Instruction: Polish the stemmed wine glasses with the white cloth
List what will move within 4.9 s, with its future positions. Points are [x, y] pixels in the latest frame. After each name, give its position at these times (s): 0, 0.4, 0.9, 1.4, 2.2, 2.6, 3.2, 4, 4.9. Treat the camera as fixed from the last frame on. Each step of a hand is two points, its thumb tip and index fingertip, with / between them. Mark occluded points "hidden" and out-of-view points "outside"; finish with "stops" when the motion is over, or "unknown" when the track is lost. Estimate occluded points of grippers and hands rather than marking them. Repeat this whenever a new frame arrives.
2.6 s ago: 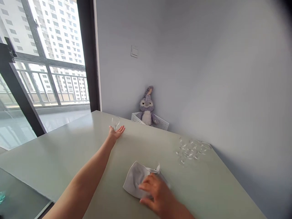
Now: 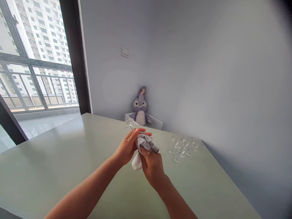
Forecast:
white cloth: [143, 147] [146, 176] [137, 187] [145, 154] [148, 148] [155, 160] [154, 164] [150, 137] [153, 149]
clear stemmed wine glass: [139, 136] [139, 144] [142, 149] [142, 139] [145, 136] [151, 136] [149, 141] [145, 142] [155, 138]
left hand: [139, 130]/[145, 129] [134, 146]/[141, 138] [131, 158]/[145, 132] [140, 135]/[146, 136] [141, 133]/[144, 140] [144, 139]/[151, 133] [144, 143]/[150, 135] [142, 148]/[139, 152] [148, 144]/[152, 134]
right hand: [141, 153]/[136, 145] [146, 160]/[140, 152] [147, 168]/[139, 158] [141, 160]/[138, 150] [147, 149]/[144, 143] [157, 141]/[153, 137] [153, 151]/[150, 147] [151, 152]/[147, 141] [154, 142]/[152, 137]

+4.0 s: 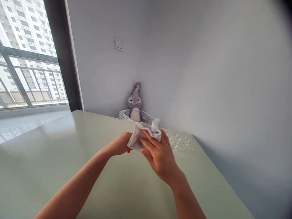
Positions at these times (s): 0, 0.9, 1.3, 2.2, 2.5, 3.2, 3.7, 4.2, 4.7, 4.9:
white cloth: [145, 133] [148, 144] [143, 155] [128, 173] [138, 175] [138, 175] [135, 178] [159, 180] [152, 173] [152, 154]
clear stemmed wine glass: [139, 139] [149, 134] [142, 134] [132, 129] [161, 156] [183, 146] [180, 148] stops
left hand: [137, 144]/[134, 149] [143, 140]/[147, 131] [143, 134]/[145, 127] [137, 131]/[130, 120] [163, 169]/[158, 144] [139, 154]/[140, 150] [138, 150]/[139, 148] [123, 141]/[124, 140] [122, 141]/[123, 140] [124, 142]/[125, 139]
right hand: [145, 148]/[141, 137] [148, 138]/[147, 133] [149, 136]/[140, 147] [134, 178]/[138, 165] [155, 164]/[151, 164] [180, 151]/[180, 151] [140, 187]/[140, 175] [168, 166]/[161, 171] [147, 182]/[145, 170] [145, 161]/[146, 152]

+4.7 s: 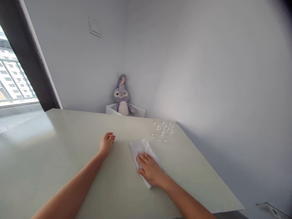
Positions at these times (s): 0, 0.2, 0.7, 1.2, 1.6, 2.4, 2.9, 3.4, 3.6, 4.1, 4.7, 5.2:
white cloth: [144, 157] [142, 142] [103, 128] [139, 156] [148, 175] [140, 171] stops
clear stemmed wine glass: [166, 134] [166, 134] [166, 134] [166, 134] [166, 134] [166, 134] [166, 134] [166, 134] [166, 134] [166, 134] [164, 132] [149, 133]
clear stemmed wine glass: [157, 134] [157, 134] [157, 134] [157, 134] [158, 133] [120, 127] [96, 128] [92, 127] stops
clear stemmed wine glass: [156, 128] [156, 128] [156, 128] [156, 128] [156, 128] [157, 130] [147, 129] [106, 127] [102, 127] stops
left hand: [112, 135]/[113, 134] [115, 136]/[115, 132] [130, 152]/[135, 148] [131, 145]/[135, 140] [157, 140]/[155, 136] [123, 132]/[123, 131] [99, 131]/[100, 130] [93, 130]/[95, 129] [92, 131]/[93, 129] [89, 134]/[87, 131] [95, 134]/[91, 133] [150, 140]/[146, 133]
right hand: [140, 166]/[138, 157] [137, 149]/[137, 142] [94, 137]/[95, 130] [126, 170]/[123, 157] [142, 203]/[137, 178] [154, 137]/[156, 131] [142, 130]/[144, 130] [103, 133]/[103, 132] [99, 132]/[98, 131] [136, 144]/[134, 140] [161, 138]/[160, 134] [161, 132]/[162, 127]

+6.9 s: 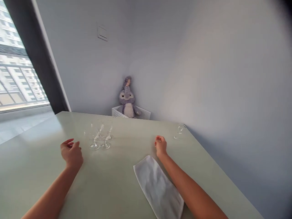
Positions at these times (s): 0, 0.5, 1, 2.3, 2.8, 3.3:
white cloth: [158, 187] [158, 187] [158, 187] [131, 154] [160, 127] [186, 142]
clear stemmed wine glass: [179, 131] [175, 132] [104, 149] [95, 145] stops
right hand: [156, 139]/[156, 136] [168, 133]/[170, 132] [99, 159]/[100, 155] [129, 171]/[128, 154] [155, 130]/[157, 126] [178, 144]/[181, 140]

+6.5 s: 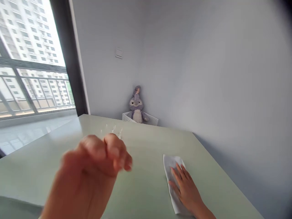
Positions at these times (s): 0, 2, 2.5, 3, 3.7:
white cloth: [176, 181] hidden [148, 156] [160, 160] [160, 161]
clear stemmed wine glass: hidden [147, 141] [148, 145] [152, 146] [155, 152]

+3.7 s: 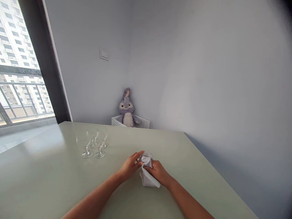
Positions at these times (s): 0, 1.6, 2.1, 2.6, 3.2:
clear stemmed wine glass: [142, 160] [141, 154] [139, 155] [137, 156] [143, 154]
left hand: [142, 161]/[144, 152] [142, 162]/[145, 150] [141, 163]/[146, 152] [140, 161]/[146, 152] [137, 157]/[139, 154]
right hand: [144, 166]/[145, 170] [148, 158]/[145, 162] [148, 160]/[145, 163] unknown

